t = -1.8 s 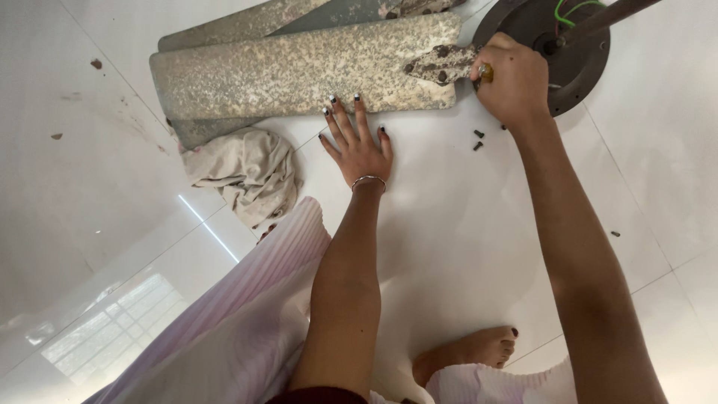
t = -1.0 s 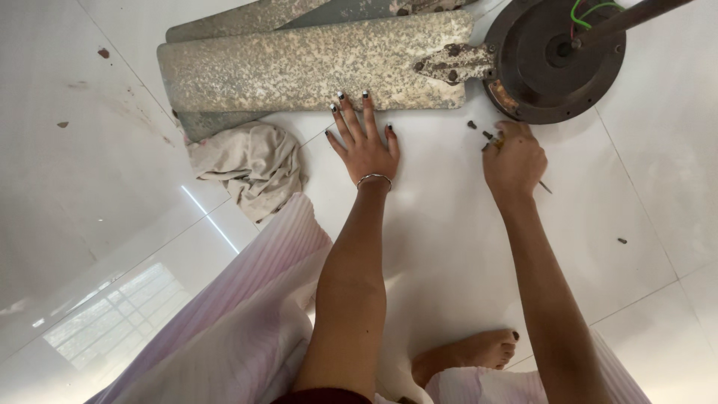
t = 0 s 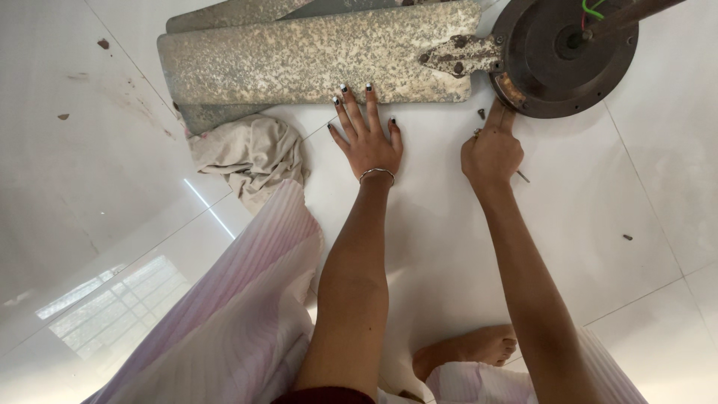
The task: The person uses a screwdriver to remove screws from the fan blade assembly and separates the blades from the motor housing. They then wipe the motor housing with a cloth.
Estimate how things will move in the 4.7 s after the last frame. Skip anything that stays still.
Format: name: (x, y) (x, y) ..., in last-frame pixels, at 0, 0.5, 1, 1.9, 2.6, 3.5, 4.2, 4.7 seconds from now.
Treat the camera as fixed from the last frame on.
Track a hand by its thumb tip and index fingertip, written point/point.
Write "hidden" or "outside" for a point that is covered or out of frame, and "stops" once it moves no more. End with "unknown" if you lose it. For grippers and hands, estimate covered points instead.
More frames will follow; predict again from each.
yellow-handled screwdriver: (501, 159) (495, 174) (501, 179) (502, 167) (484, 160) (564, 76) (543, 46) (543, 50)
small dark screw: (490, 138) (488, 135) (486, 132) (467, 138) stops
small dark screw: (478, 131) (484, 126) (491, 121) (480, 133) stops
small dark screw: (516, 119) (516, 119) (516, 119) (500, 120) hidden (492, 136) stops
right hand: (482, 142)/(505, 96) (476, 159)/(491, 120) (484, 164)/(502, 126) (488, 159)/(497, 124) (466, 148)/(462, 121) (592, 60)/(586, 61) (553, 48)/(563, 37) (558, 51)/(564, 40)

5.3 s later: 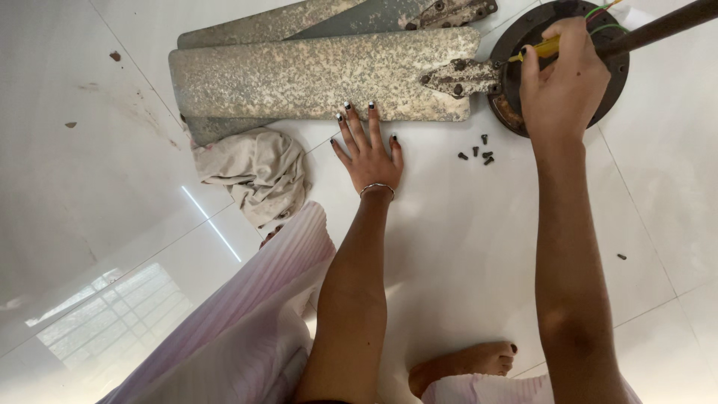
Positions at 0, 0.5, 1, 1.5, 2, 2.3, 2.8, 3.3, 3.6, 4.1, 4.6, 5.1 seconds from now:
yellow-handled screwdriver: (535, 53) (528, 44) (517, 45) hidden hidden hidden (529, 20) (533, 16) (535, 47) (542, 34) outside (532, 20)
right hand: (530, 49)/(551, 42) (525, 42)/(531, 18) (526, 46)/(503, 26) (514, 19)/(546, 17) (510, 4)/outside (489, 22)/(474, 15) (534, 26)/outside (525, 10)/(550, 17) (538, 50)/(539, 40) (559, 38)/(542, 11) outside (532, 34)/(523, 26)

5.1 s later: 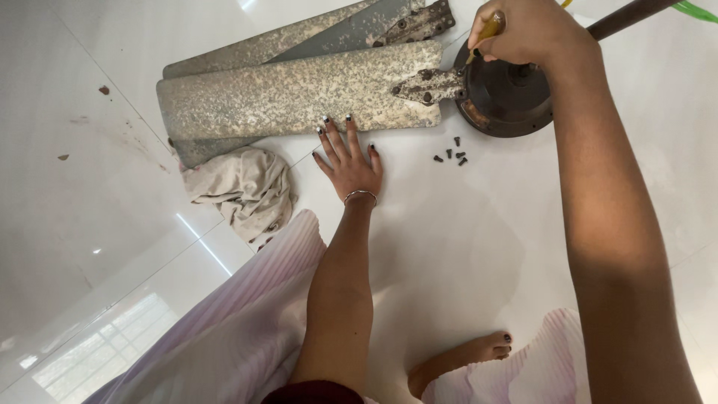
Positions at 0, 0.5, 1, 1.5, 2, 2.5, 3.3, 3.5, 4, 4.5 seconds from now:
yellow-handled screwdriver: (482, 38) (478, 55) (481, 56) (485, 58) hidden hidden hidden hidden hidden (484, 37)
small dark screw: (459, 74) (455, 74) (456, 74) (456, 73) hidden hidden hidden hidden hidden (462, 59)
left hand: (369, 149)/(347, 117) (366, 149)/(344, 118) (368, 146)/(348, 116) (369, 147)/(347, 116) (369, 144)/(348, 112) (369, 141)/(348, 109) (382, 148)/(380, 118) (401, 158)/(420, 127) (400, 156)/(417, 123) (403, 152)/(419, 122)
right hand: (485, 50)/(476, 44) (483, 34)/(502, 33) unknown

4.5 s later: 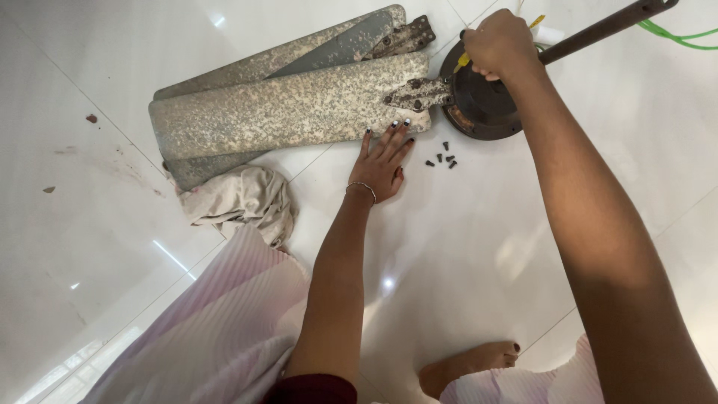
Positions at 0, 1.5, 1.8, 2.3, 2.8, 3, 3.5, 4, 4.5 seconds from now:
yellow-handled screwdriver: (463, 61) (463, 66) (466, 64) (467, 71) (475, 71) (473, 80) (459, 75) hidden hidden
right hand: (469, 33)/(473, 55) (478, 41)/(487, 33) (478, 46)/(482, 52) (492, 63)/(491, 63) (482, 78)/(494, 63) (477, 78)/(502, 76) (471, 62)/(473, 54) (463, 68)/(464, 61) (455, 80)/(466, 76)

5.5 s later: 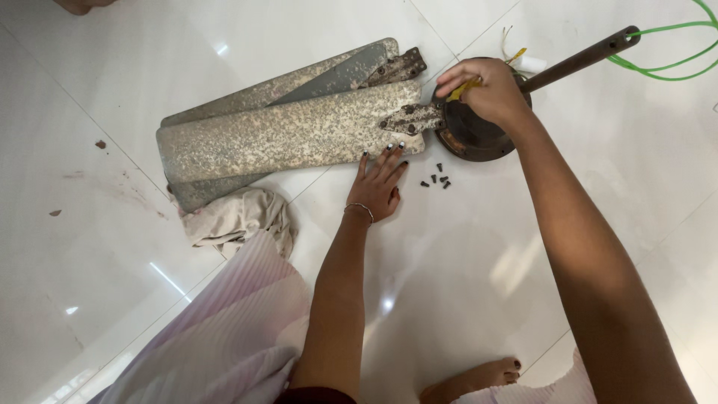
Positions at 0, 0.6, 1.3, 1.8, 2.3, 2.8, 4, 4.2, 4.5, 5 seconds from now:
yellow-handled screwdriver: (462, 89) (457, 72) (453, 93) (451, 88) (450, 102) (440, 112) (454, 105) (452, 104) (455, 110) (455, 110)
right hand: (467, 89)/(446, 78) (453, 77)/(454, 79) (462, 72)/(476, 76) (457, 77)/(441, 75) (438, 105)/(446, 104) (435, 114)/(432, 109) (449, 113)/(433, 101) (450, 112)/(436, 98) (456, 114)/(439, 100) (449, 110)/(440, 96)

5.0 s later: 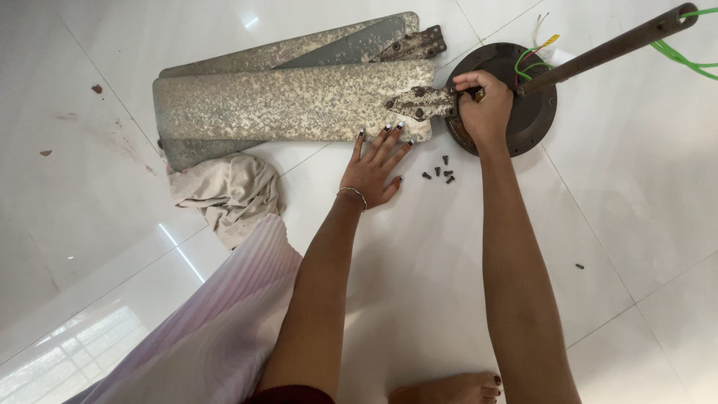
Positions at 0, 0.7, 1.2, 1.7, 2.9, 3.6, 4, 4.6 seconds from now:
yellow-handled screwdriver: (472, 95) (466, 90) (463, 90) (459, 94) (462, 96) (458, 92) (449, 89) (450, 181)
small dark screw: (452, 93) hidden hidden hidden hidden (449, 91) (441, 88) (422, 122)
right hand: (467, 95)/(458, 78) (456, 96)/(451, 81) (452, 92)/(453, 75) (449, 95)/(455, 73) (449, 98)/(473, 51) (454, 95)/(453, 74) (442, 88)/(443, 84) (443, 126)/(427, 126)

